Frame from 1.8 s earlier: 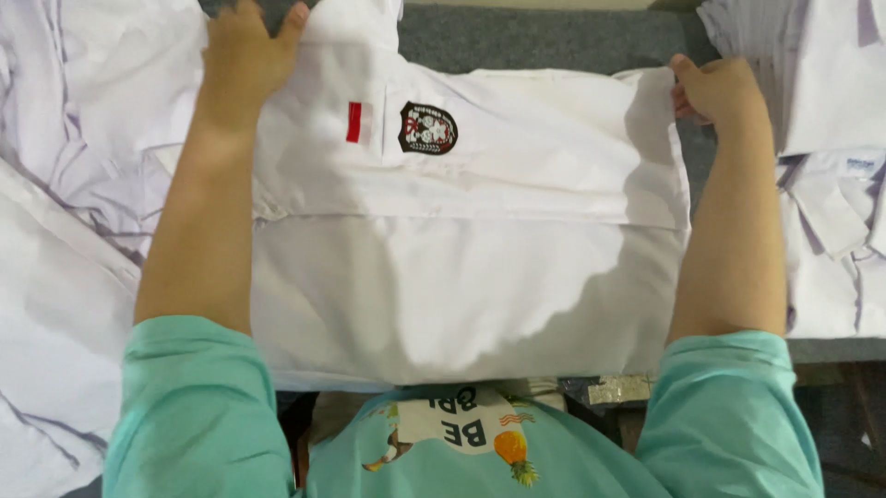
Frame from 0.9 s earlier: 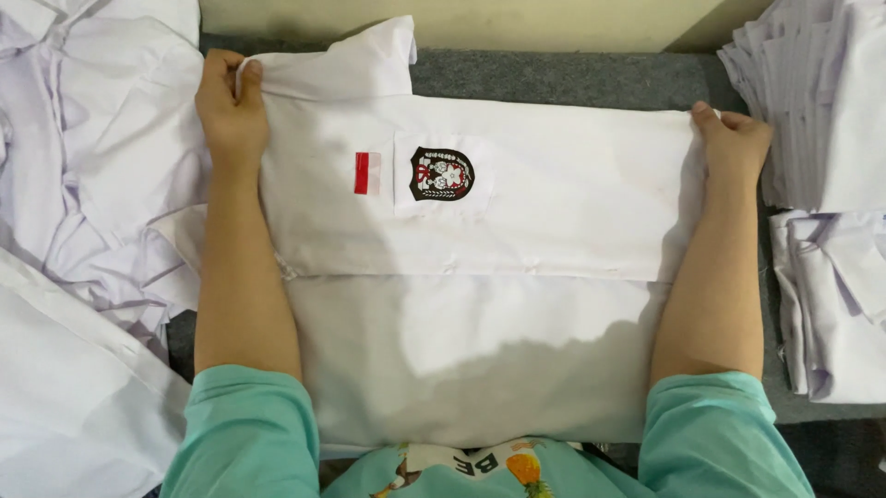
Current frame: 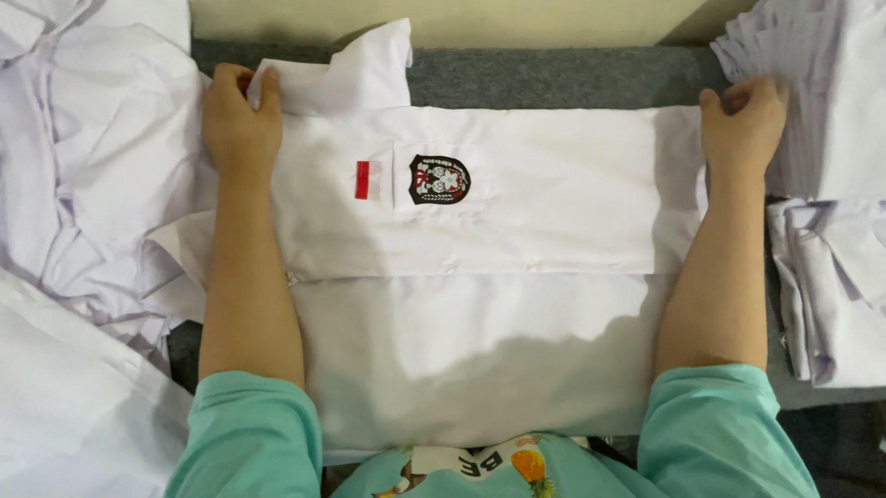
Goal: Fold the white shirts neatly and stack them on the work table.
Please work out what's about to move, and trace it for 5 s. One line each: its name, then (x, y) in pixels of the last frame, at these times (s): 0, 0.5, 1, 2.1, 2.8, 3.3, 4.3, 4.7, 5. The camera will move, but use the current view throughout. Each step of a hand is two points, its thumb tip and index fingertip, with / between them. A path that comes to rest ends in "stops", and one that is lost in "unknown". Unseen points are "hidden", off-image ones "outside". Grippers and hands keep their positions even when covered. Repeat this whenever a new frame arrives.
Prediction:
white shirt with badge and flag patch: (464, 273) (464, 272) (461, 272) (457, 267) (438, 267) (442, 265) (449, 267) (450, 269) (446, 263)
left hand: (269, 70)/(253, 84) (271, 77)/(259, 97) (266, 81)/(257, 97) (281, 83)/(261, 54) (288, 74)/(273, 35) (361, 89)/(339, 53) (372, 45)/(340, 13) (283, 66)/(240, 58) (244, 72)/(238, 113)
right hand: (707, 99)/(722, 104) (657, 185)/(654, 185) (748, 92)/(740, 89) (376, 8)/(375, 41) (369, 45)/(367, 21) (387, 63)/(369, 34) (404, 23)/(398, 4) (409, 30)/(410, 17) (448, 16)/(451, 16)

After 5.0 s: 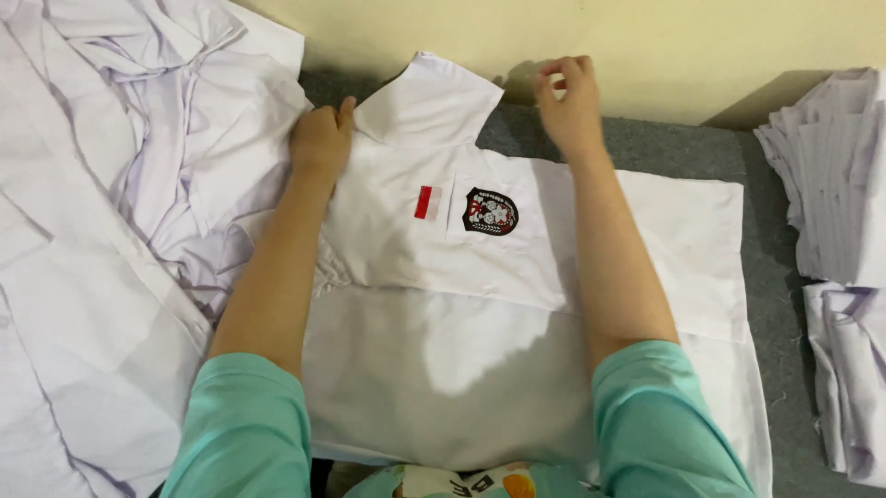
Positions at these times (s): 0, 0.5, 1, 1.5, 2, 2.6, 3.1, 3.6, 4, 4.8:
white shirt with badge and flag patch: (491, 296) (493, 280) (491, 290) (502, 289) (502, 261) (509, 236) (504, 220) (499, 214) (488, 200) (490, 201)
left hand: (354, 101)/(338, 134) (343, 105)/(339, 121) (327, 116)/(328, 124) (357, 75)/(343, 99) (347, 49)/(339, 56) (300, 280)/(274, 297) (271, 297)/(272, 315) (287, 312)/(276, 323) (285, 214)/(277, 190) (251, 169)/(254, 158)
right hand: (539, 78)/(541, 79) (727, 177)/(747, 194) (738, 174)/(754, 189) (754, 180)/(753, 207) (742, 145)/(748, 165) (757, 333)/(756, 348) (757, 375)/(764, 382) (750, 382)/(762, 362) (768, 369)/(764, 361) (771, 360)/(768, 354)

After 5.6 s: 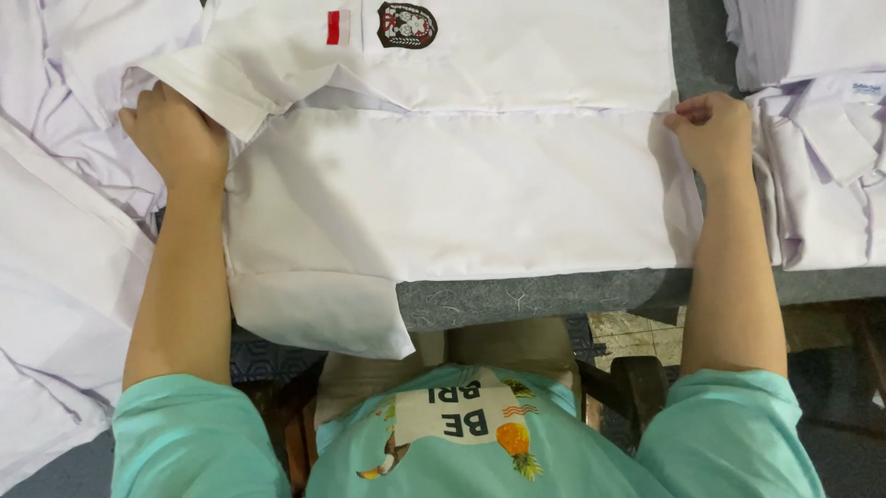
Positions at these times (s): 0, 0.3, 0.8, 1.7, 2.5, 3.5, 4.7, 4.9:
white shirt with badge and flag patch: (436, 113) (440, 112) (426, 107) (437, 112) (437, 127) (446, 150) (453, 123) (453, 127)
left hand: (197, 109)/(193, 104) (191, 111)/(188, 105) (148, 76)/(200, 105) (177, 76)/(175, 99) (163, 54)/(59, 19) outside stops
right hand: (672, 117)/(680, 113) (679, 114)/(684, 112) (663, 85)/(671, 121) (670, 95)/(681, 110) (691, 38)/(706, 36) outside outside outside

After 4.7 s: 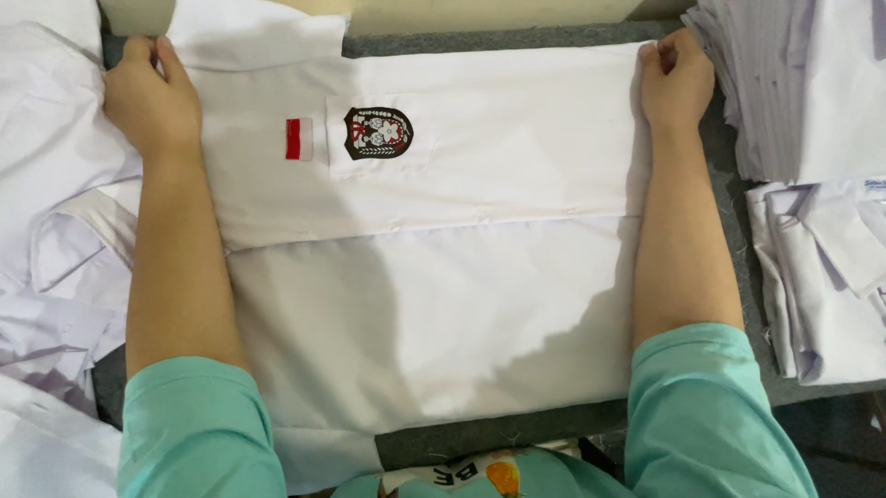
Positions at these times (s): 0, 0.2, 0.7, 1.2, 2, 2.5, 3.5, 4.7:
white shirt with badge and flag patch: (422, 227) (422, 234) (419, 258) (419, 258) (419, 258) (419, 258) (391, 242) (410, 228)
left hand: (156, 41)/(160, 60) (155, 45)/(159, 65) (315, 135)/(259, 88) (274, 163)/(228, 122) (356, 286)/(339, 230) (267, 280)/(219, 238) (191, 383)/(157, 355) (228, 433)/(227, 453)
right hand: (651, 45)/(657, 59) (659, 42)/(660, 60) (539, 75)/(573, 46) (577, 149)/(600, 108) (549, 256)/(560, 202) (680, 232)/(713, 199) (643, 275)/(674, 234) (623, 286)/(653, 246)

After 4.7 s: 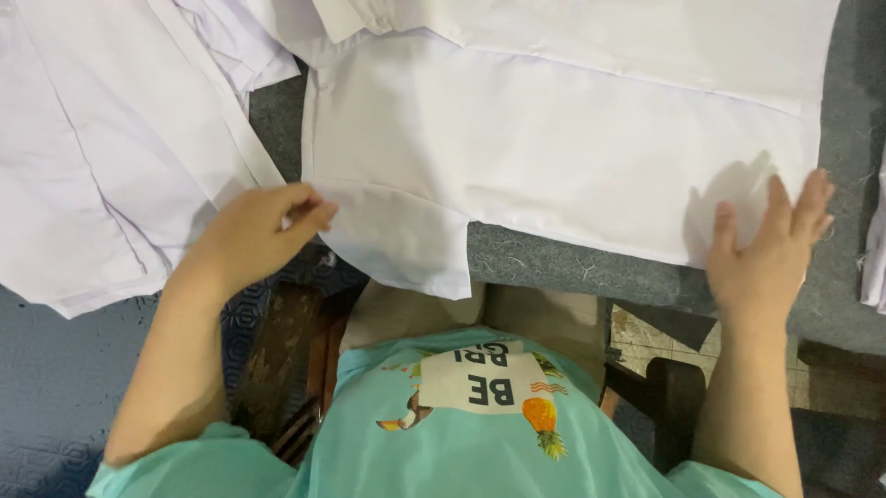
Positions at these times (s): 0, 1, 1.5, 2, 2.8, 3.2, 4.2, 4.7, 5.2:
white shirt with badge and flag patch: (547, 66) (547, 66) (547, 66) (547, 66) (547, 66) (547, 66) (563, 85) (565, 94) (565, 94)
left hand: (335, 212)/(324, 235) (405, 51)/outside (371, 45)/(397, 23) (386, 67)/(432, 38) (508, 6)/outside outside outside outside (564, 31)/outside
right hand: (728, 207)/(773, 175) (495, 61)/(506, 5) (492, 59)/(504, 3) (491, 72)/(472, 36) (593, 12)/outside (663, 7)/outside outside outside outside

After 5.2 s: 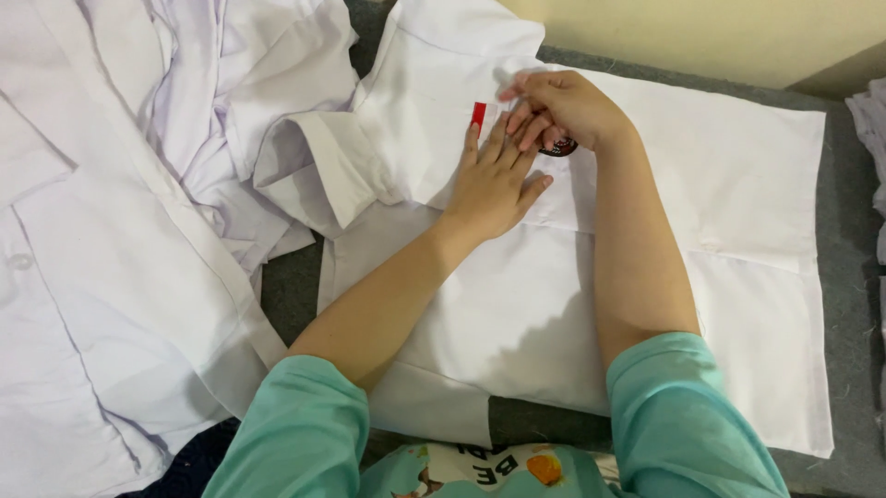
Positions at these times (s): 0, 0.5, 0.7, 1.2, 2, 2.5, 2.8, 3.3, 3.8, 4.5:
white shirt with badge and flag patch: (554, 228) (554, 228) (554, 228) (525, 230) (507, 223) (523, 231) (523, 230) (527, 229) stops
left hand: (549, 179)/(539, 132) (551, 176)/(541, 159) (542, 187)/(541, 166) (359, 96)/(355, 89) (343, 85)/(338, 92) (349, 87)/(342, 87) (338, 86)/(337, 82) (343, 84)/(344, 81) (350, 84)/(324, 80) (376, 99)/(357, 75)
right hand: (516, 79)/(505, 108) (454, 85)/(441, 109) (413, 79)/(405, 99) (457, 30)/(449, 5) (391, 45)/(396, 16) (713, 122)/(748, 102) (796, 122)/(795, 140) (802, 123)/(806, 130) (786, 180)/(809, 207) (760, 236)/(784, 228)

